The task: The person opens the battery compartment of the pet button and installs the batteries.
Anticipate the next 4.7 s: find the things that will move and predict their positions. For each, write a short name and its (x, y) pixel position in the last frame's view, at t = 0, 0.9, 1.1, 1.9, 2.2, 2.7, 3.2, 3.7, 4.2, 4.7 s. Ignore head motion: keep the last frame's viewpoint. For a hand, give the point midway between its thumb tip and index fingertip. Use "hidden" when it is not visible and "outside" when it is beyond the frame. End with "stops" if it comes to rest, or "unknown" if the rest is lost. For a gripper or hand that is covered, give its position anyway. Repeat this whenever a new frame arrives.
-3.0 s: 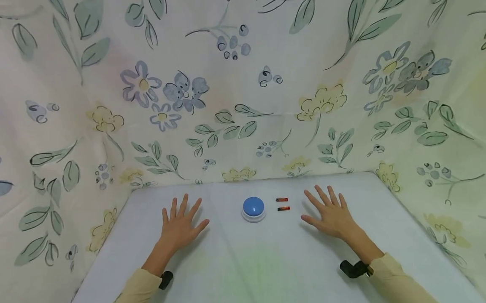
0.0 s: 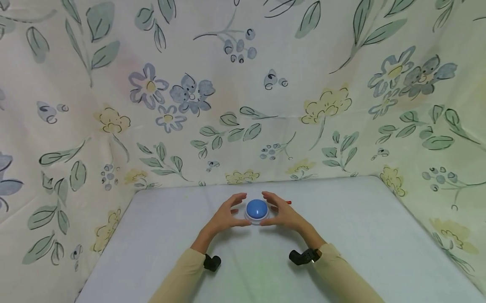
blue and white pet button: (257, 210) (256, 211) (256, 212) (255, 215) stops
left hand: (248, 209) (255, 211) (254, 212) (253, 215) (255, 216) (257, 220) (257, 220) (257, 218) (258, 220) (259, 216)
right hand: (260, 209) (258, 211) (258, 212) (258, 215) (260, 216) (264, 222) stops

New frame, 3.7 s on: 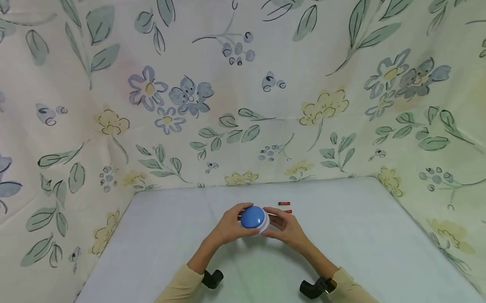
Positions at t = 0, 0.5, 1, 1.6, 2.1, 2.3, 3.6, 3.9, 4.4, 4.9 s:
blue and white pet button: (254, 219) (254, 220) (257, 218) (258, 218) (256, 219) (258, 221) (260, 229) stops
left hand: (256, 219) (257, 221) (258, 217) (262, 219) (261, 219) (260, 220) (254, 230) stops
right hand: (264, 223) (263, 223) (262, 221) (262, 221) (261, 224) (262, 225) (263, 232) stops

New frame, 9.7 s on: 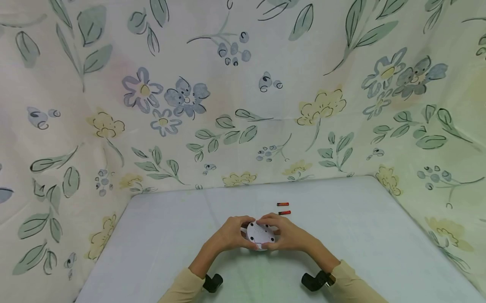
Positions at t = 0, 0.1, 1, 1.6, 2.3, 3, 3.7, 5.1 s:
white battery cover: (262, 237) (262, 237) (261, 234) (261, 235) (262, 232) (274, 228) (293, 226) (302, 232)
right hand: (258, 237) (258, 237) (259, 240) (262, 236) (264, 232) (277, 227) (296, 226) (305, 231)

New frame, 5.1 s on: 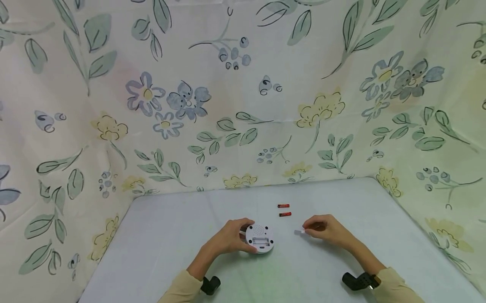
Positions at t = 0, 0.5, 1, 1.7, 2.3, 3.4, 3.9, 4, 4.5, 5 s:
right hand: (305, 232) (305, 230) (300, 227) (298, 208) (293, 205) (285, 205) (286, 208) (286, 208) (290, 207) (292, 209)

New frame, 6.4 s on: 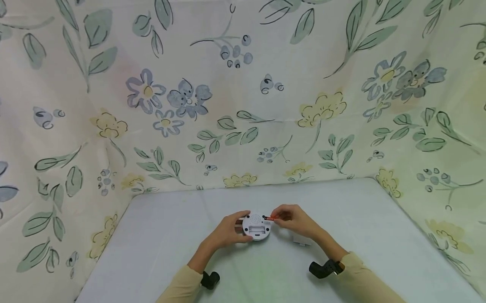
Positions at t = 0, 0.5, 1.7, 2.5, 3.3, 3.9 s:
red and black battery: (272, 219) (263, 226) (262, 229) (258, 229) stops
right hand: (273, 221) (266, 227) (265, 229) (264, 221) (261, 221) (260, 221)

